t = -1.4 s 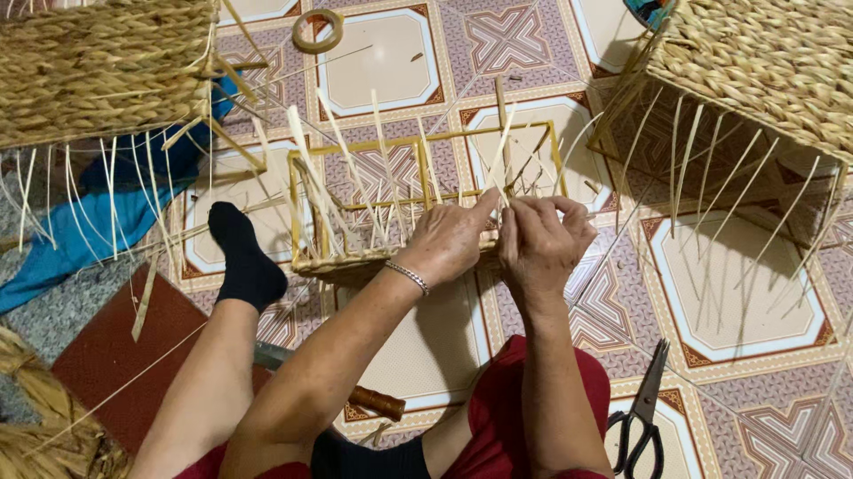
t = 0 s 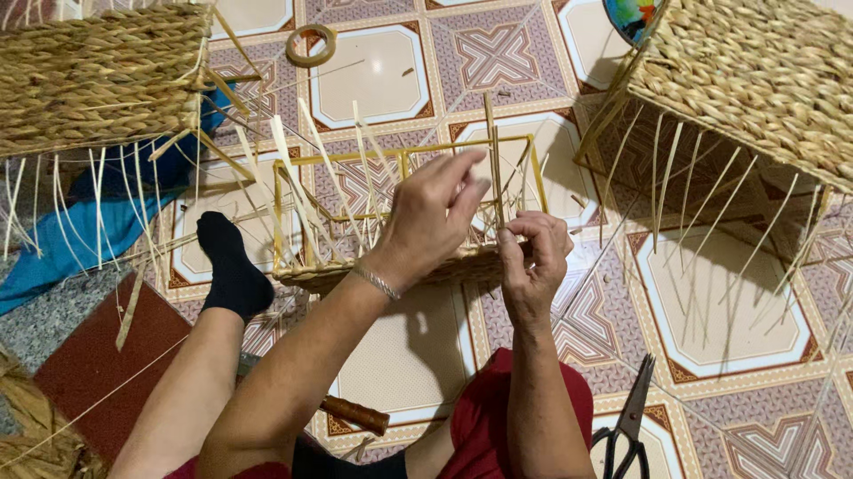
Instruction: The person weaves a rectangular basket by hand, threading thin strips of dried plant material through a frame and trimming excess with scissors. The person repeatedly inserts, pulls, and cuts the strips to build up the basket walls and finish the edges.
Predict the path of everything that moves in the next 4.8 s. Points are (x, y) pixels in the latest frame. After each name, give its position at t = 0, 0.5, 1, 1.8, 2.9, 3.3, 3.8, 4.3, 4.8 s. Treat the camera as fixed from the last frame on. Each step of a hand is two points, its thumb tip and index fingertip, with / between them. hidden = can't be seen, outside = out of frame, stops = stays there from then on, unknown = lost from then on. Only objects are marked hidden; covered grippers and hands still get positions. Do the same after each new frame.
rectangular woven basket with yellow frame: (407, 220) (401, 222) (401, 222) (401, 222) (405, 214) (408, 210) (404, 203) stops
large black scissors: (629, 423) (629, 423) (629, 423) (629, 423) (629, 423) (620, 412) (645, 423) (539, 342) (532, 337)
left hand: (482, 187)/(482, 163) (504, 166)/(507, 153) (523, 188)/(522, 172) (440, 150)/(438, 151) (487, 247)/(488, 239) (487, 252)/(483, 246) (489, 255)/(485, 250) (484, 247)/(477, 241) (483, 249)/(478, 243)
right hand: (502, 233)/(506, 232) (529, 210)/(525, 204) (541, 174)/(545, 176) (616, 187)/(606, 189) (503, 364)/(511, 346) (597, 438)/(621, 437) (641, 431)/(642, 424) (592, 372)/(518, 351) (559, 354)/(519, 358)

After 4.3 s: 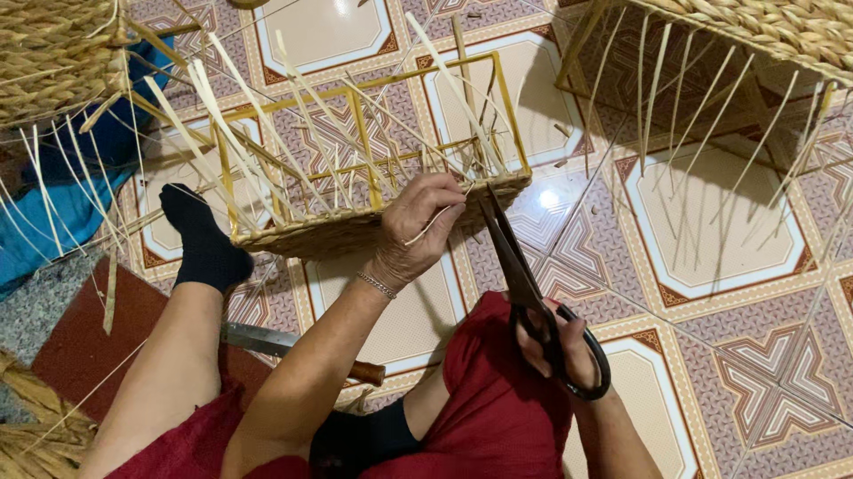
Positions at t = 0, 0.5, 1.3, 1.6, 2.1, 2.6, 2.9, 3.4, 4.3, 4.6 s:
rectangular woven basket with yellow frame: (373, 162) (371, 164) (375, 170) (377, 173) (377, 173) (374, 176) (379, 177) (357, 173) (359, 176) (335, 188)
large black scissors: (529, 299) (522, 294) (547, 312) (615, 308) (593, 304) (593, 302) (592, 298) (532, 327) stops
left hand: (465, 206)/(456, 200) (464, 207)/(457, 202) (448, 214)/(460, 211) (476, 218)/(484, 197) (484, 124)/(482, 124) (442, 179)/(417, 127) (335, 187)/(295, 154) (342, 171)/(335, 153) (282, 191)/(261, 159) (258, 184)/(265, 182)
right hand: (585, 325)/(510, 310) (550, 309)/(511, 316) (557, 326)/(546, 307) (599, 313)/(615, 298) (582, 324)/(609, 302) (584, 325)/(606, 310) (583, 293)/(606, 279) (383, 240)/(375, 223) (355, 212)/(333, 187) (352, 212)/(328, 188)

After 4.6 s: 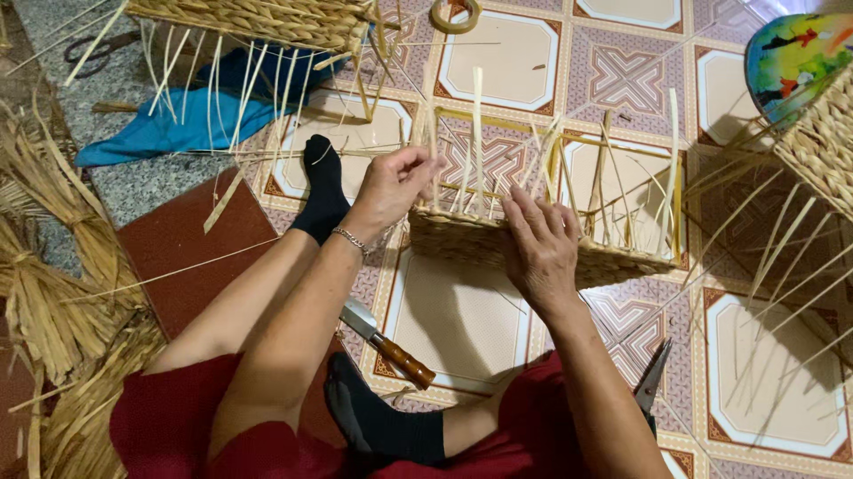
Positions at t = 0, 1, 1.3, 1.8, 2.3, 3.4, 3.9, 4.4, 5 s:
rectangular woven basket with yellow frame: (549, 202) (546, 207) (546, 207) (546, 207) (546, 207) (546, 207) (546, 207) (546, 219) (553, 232)
left hand: (438, 168)/(440, 169) (474, 129)/(473, 121) (476, 127)/(480, 117) (484, 131)/(479, 125) (438, 113)/(436, 114) (355, 121)/(351, 122) (353, 105)/(335, 102) (449, 216)/(450, 207) (422, 207)/(422, 211)
right hand: (508, 225)/(507, 198) (495, 120)/(491, 118) (496, 121)/(494, 124) (501, 120)/(499, 128) (527, 133)/(520, 141) (581, 247)/(577, 249) (578, 249)/(579, 251) (467, 310)/(469, 300) (623, 436)/(650, 435)

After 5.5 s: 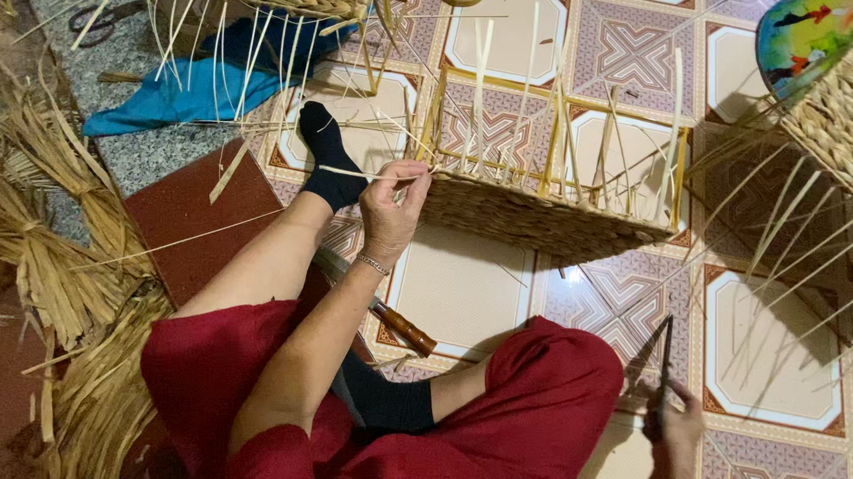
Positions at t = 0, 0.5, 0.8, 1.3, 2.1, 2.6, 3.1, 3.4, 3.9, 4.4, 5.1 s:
rectangular woven basket with yellow frame: (556, 176) (554, 162) (559, 156) (554, 152) (556, 162) stops
large black scissors: (664, 389) (512, 295) (487, 261) (487, 242) (461, 281) (456, 281) (463, 279) stops
left hand: (426, 175)/(421, 171) (420, 170)/(421, 166) (420, 171)/(422, 167) (419, 172)/(422, 173) (414, 243)/(409, 249) (469, 131)/(472, 130) (470, 132)/(471, 127) (478, 126)/(481, 124) (508, 85)/(512, 76) (521, 87)/(523, 73) (396, 64)/(398, 66)
right hand: (648, 388)/(667, 383) (535, 304)/(494, 290) (510, 262)/(470, 262) (508, 242)/(469, 249) (466, 299)/(468, 275) (464, 294)/(474, 283) (498, 165)/(486, 134) (489, 155)/(491, 142) (526, 83)/(524, 76) (537, 80)/(535, 86) (604, 114)/(597, 124)

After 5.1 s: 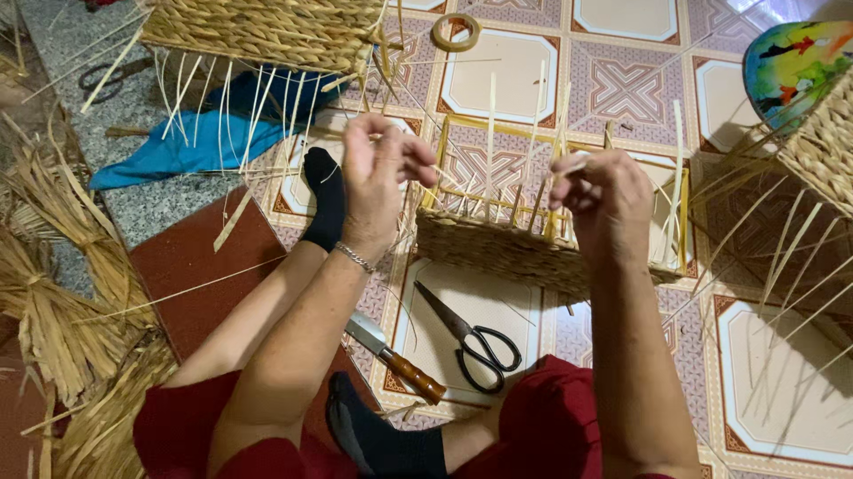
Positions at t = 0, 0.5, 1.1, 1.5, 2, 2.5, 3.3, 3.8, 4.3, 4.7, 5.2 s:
rectangular woven basket with yellow frame: (549, 216) (549, 216) (556, 205) (552, 204) (550, 197) (550, 198) (555, 195) (554, 199) (555, 197) (551, 211) (551, 211)
large black scissors: (462, 331) (462, 331) (462, 331) (460, 324) (466, 318) (496, 323) (510, 317) (498, 302) (505, 293) (496, 301) (463, 323)
thin pale plant strip: hidden hidden (407, 231) (404, 212) (400, 189) (395, 165) (416, 258) (400, 254) (402, 253) (392, 237) (407, 221)
left hand: (389, 124)/(391, 125) (392, 199)/(368, 180) (453, 214)/(453, 209) (449, 213)/(457, 203) (450, 202)/(451, 201) (443, 192)/(440, 189) (457, 219)/(456, 211) (448, 225)/(443, 222) (449, 225)/(443, 222) (444, 221)/(439, 221) (477, 207)/(474, 192)
right hand: (595, 163)/(589, 174) (609, 220)/(603, 224) (472, 303)/(475, 297) (471, 339)/(478, 324) (474, 336)/(481, 302) (520, 358)/(492, 315) (531, 350)/(490, 312) (517, 325)/(482, 305) (545, 300)/(477, 301) (511, 316)/(481, 310) (465, 343)/(472, 315)

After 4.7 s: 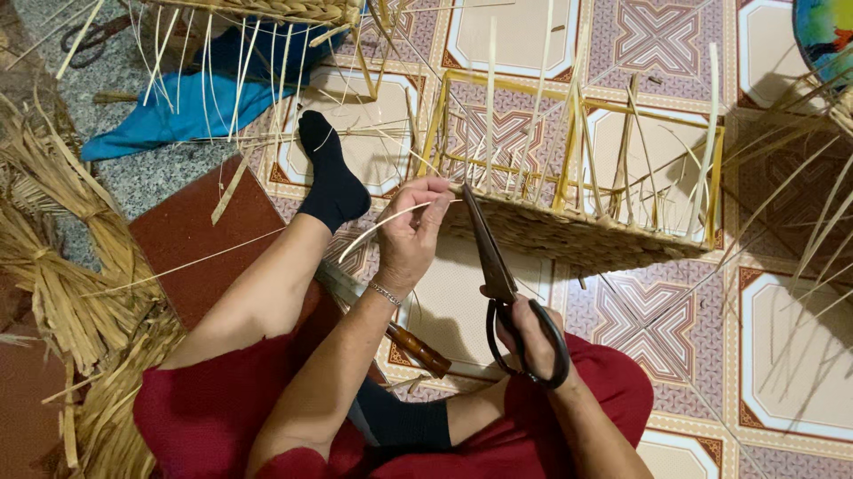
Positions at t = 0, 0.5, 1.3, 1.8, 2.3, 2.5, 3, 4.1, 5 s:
large black scissors: (504, 293) (470, 308) (468, 326) stops
thin pale plant strip: (392, 218) (407, 201) (439, 167) (441, 156) (456, 174) (448, 153) (319, 110) hidden hidden
thin pale plant strip: hidden hidden hidden hidden hidden hidden hidden (446, 248) (429, 252)
left hand: (448, 200)/(443, 200) (485, 183)/(481, 166) (502, 131)/(501, 117) (523, 125)/(525, 112) (529, 135)/(533, 122) (526, 137)/(527, 125) (422, 107)/(418, 108) (482, 210)/(485, 198) (472, 210)/(468, 203)
right hand: (521, 301)/(489, 292) (473, 324)/(480, 296) (488, 268)/(490, 262) (548, 126)/(546, 120) (551, 125)/(553, 132) (559, 119)/(548, 131) (624, 140)/(619, 151) (528, 238)/(512, 224) (504, 271)/(506, 261)

